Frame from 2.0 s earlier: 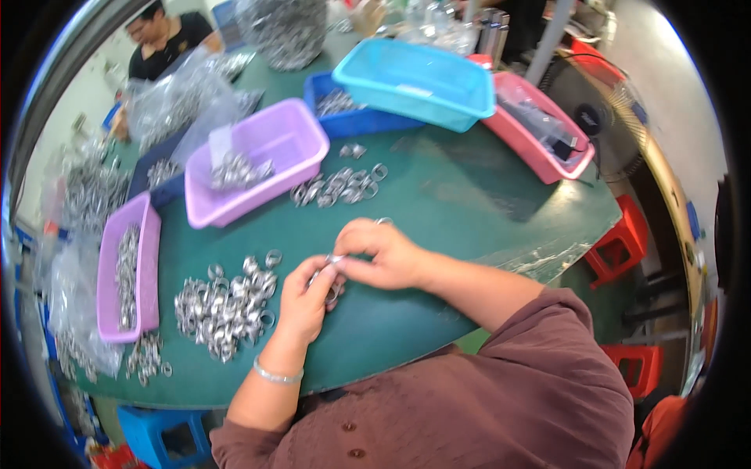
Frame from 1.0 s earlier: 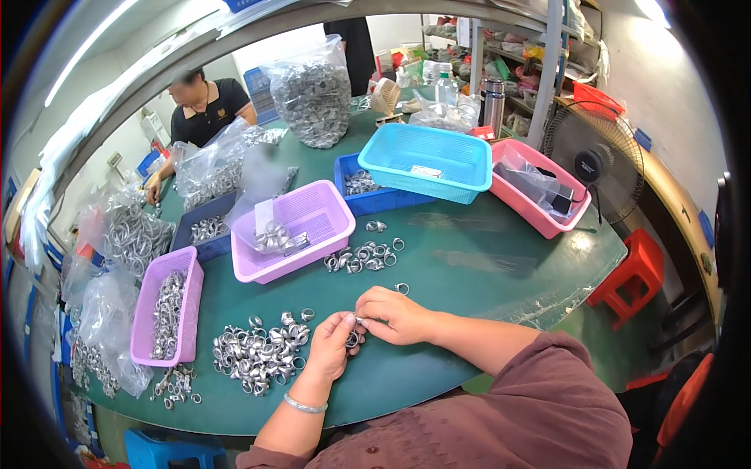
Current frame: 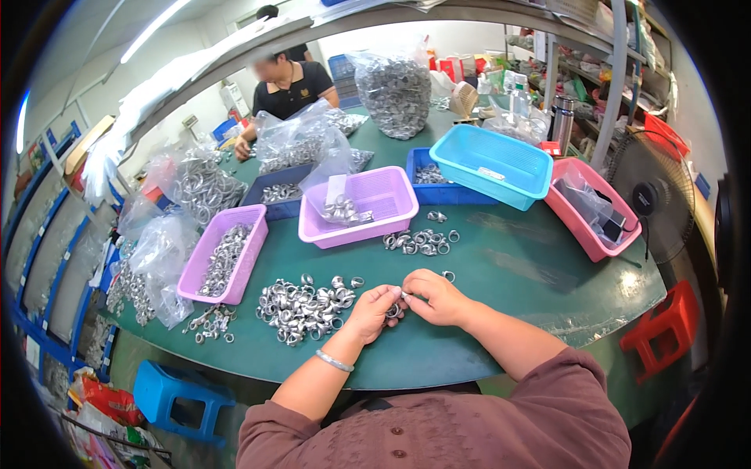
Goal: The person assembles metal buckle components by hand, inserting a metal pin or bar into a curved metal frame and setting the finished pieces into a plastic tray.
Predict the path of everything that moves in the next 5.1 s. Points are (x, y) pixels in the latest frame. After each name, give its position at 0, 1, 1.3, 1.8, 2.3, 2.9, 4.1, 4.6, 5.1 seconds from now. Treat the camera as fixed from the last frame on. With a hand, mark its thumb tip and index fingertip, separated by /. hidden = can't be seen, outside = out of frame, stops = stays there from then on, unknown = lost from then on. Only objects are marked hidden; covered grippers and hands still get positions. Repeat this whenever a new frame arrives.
silver domed metal ring: (402, 293) (402, 284) (399, 295) (393, 312) (393, 314) (380, 306) (377, 307) (379, 313) (379, 313)
left hand: (396, 287)/(403, 294) (372, 314)/(368, 299) (384, 318)/(377, 291) (393, 325)/(387, 308) (391, 325)/(387, 306) (376, 315)/(385, 305) (369, 315)/(380, 312) (382, 324)/(378, 309) (382, 325)/(376, 309)
right hand: (409, 299)/(409, 293) (408, 287)/(407, 284) (406, 294)/(400, 294) (402, 314)/(393, 310) (403, 318)/(394, 311) (411, 296)/(407, 288) (435, 287)/(436, 280) (441, 290)/(437, 277) (441, 285)/(440, 279)

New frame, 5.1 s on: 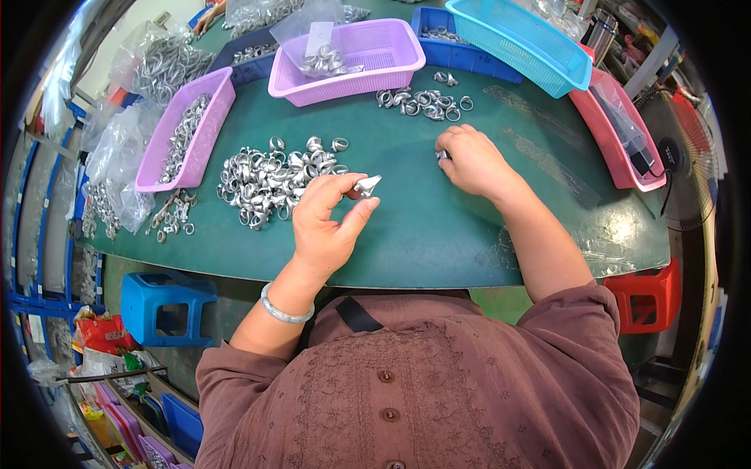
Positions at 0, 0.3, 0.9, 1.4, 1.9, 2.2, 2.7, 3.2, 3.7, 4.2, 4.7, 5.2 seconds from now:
silver domed metal ring: (367, 185) (367, 183) (384, 196) (387, 201) (350, 198) hidden hidden hidden hidden hidden hidden hidden
silver domed metal ring: (442, 155) (438, 147) (425, 194) (414, 190) (403, 183) (400, 187) (402, 195) (391, 190) (386, 195) (376, 197) (372, 214) (368, 210)
silver domed metal ring: hidden hidden hidden (446, 153) (446, 153) (446, 153) (446, 153) (446, 153) (446, 153) (440, 159) (412, 167) (389, 185)
left hand: (371, 202)/(363, 180) (370, 201)/(366, 181) (374, 200)/(382, 206) (384, 206)/(378, 212) (354, 200)/(341, 188) (383, 202)/(379, 203) (388, 192)/(393, 206) (375, 192)/(391, 193) (378, 201)/(391, 185) (365, 204)/(389, 188) (372, 195)/(388, 185) (400, 204)/(393, 196)
right hand: (447, 160)/(445, 152) (441, 150)/(438, 141) (407, 185)/(403, 189) (406, 203)/(396, 199) (403, 201)/(383, 163) (399, 205)/(380, 158) (398, 206)/(373, 161) (401, 203)/(382, 147) (403, 194)/(379, 156) (457, 166)/(451, 159) (424, 163)/(418, 159) (401, 188)/(391, 166)

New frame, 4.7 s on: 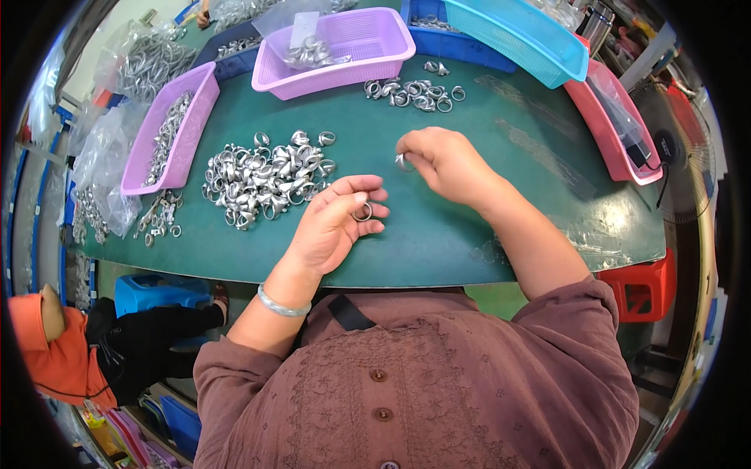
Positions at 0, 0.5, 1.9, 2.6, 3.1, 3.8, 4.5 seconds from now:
silver domed metal ring: (453, 144) (453, 144) (407, 157) (387, 174) hidden hidden hidden
silver domed metal ring: (402, 161) (378, 181) (357, 189) (378, 181) (368, 189) hidden hidden
left hand: (361, 191)/(378, 180) (391, 200)/(383, 191) (339, 181)/(371, 170) (366, 186)/(386, 176) (356, 194)/(379, 176) (346, 176)/(354, 165) (359, 187)/(347, 169)
right hand: (415, 156)/(409, 152) (391, 184)/(381, 162) (418, 167)/(403, 138) (400, 191)/(381, 152) (426, 132)/(421, 112) (427, 141)/(424, 127) (426, 114)/(433, 87)

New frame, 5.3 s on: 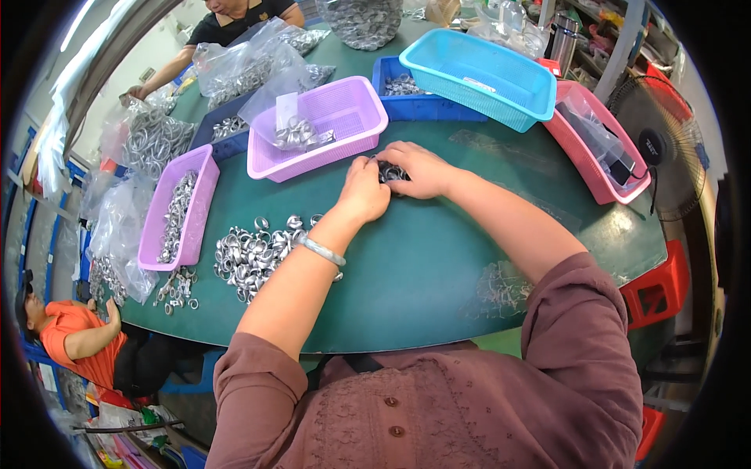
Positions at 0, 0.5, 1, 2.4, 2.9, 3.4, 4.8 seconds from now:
small heap of silver metal rings: (392, 174) (430, 228) (422, 229) stops
silver domed metal ring: hidden hidden hidden (385, 223) (386, 226) (399, 237) (395, 237)
left hand: (381, 183)/(373, 160) (398, 233)/(406, 218) (400, 231)/(399, 212) (374, 223)/(388, 229) (375, 225)/(389, 228) (394, 244)/(391, 226) (398, 241)/(393, 232)
right hand: (389, 186)/(378, 159) (418, 192)/(407, 180) (407, 180)/(395, 167) (399, 223)/(389, 209) (399, 227)/(388, 212) (403, 225)/(391, 205) (400, 231)/(390, 213)

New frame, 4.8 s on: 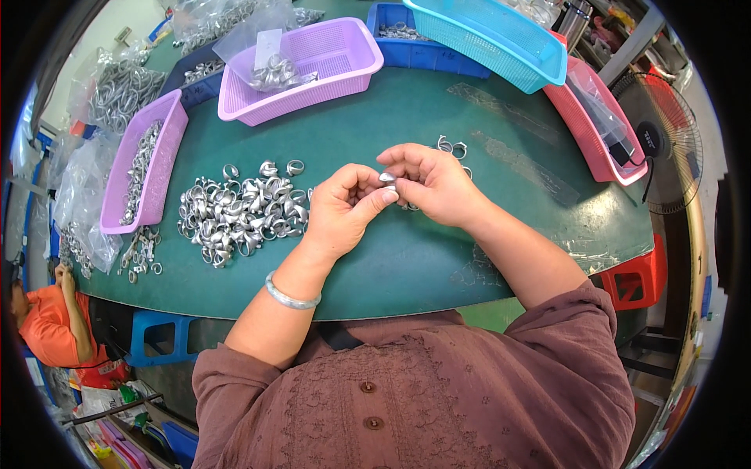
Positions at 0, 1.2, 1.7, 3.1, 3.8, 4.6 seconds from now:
silver domed metal ring: (388, 189) (380, 172) (382, 171) (379, 178) stops
silver domed metal ring: (387, 177) (391, 178) (389, 181) hidden (380, 163) (377, 164)
left hand: (392, 193)/(386, 183) (384, 189)/(380, 185) (386, 190)/(383, 180) (379, 187)/(380, 169) (378, 184)/(381, 167) (370, 175)/(379, 174)
right hand: (394, 182)/(382, 162) (392, 189)/(394, 182) (394, 188)/(395, 180) unknown

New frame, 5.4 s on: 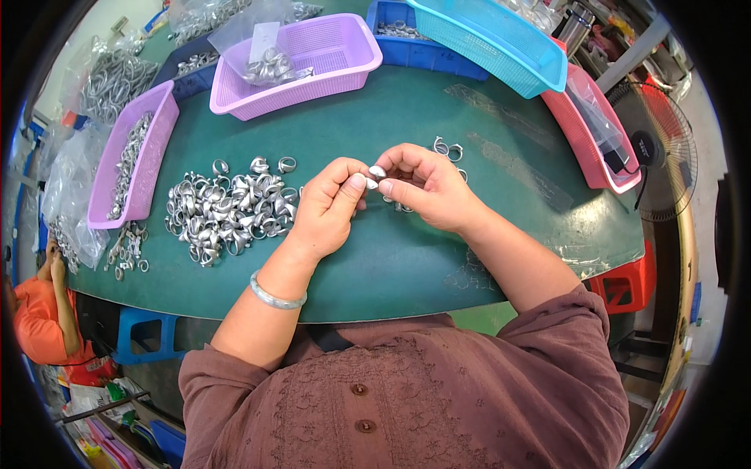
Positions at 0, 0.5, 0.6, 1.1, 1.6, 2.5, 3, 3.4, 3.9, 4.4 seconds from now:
silver domed metal ring: hidden hidden hidden hidden hidden hidden (397, 179) (386, 168) (381, 183) (381, 184)
left hand: (361, 177)/(372, 180) (356, 171)/(367, 169) (356, 172)/(368, 166) (363, 179)/(373, 163) (364, 179)/(373, 162) (358, 166)/(367, 160) (359, 171)/(365, 163) (371, 179)/(380, 173) (379, 195)/(375, 166) (380, 198)/(373, 165)
right hand: (384, 185)/(377, 173) (382, 189)/(378, 178) (383, 186)/(380, 176) (385, 182)/(384, 173) (387, 184)/(386, 174) (388, 25)/(399, 20) (403, 174)/(399, 165) (392, 163)/(386, 155) (392, 187)/(384, 165) (394, 188)/(385, 168)

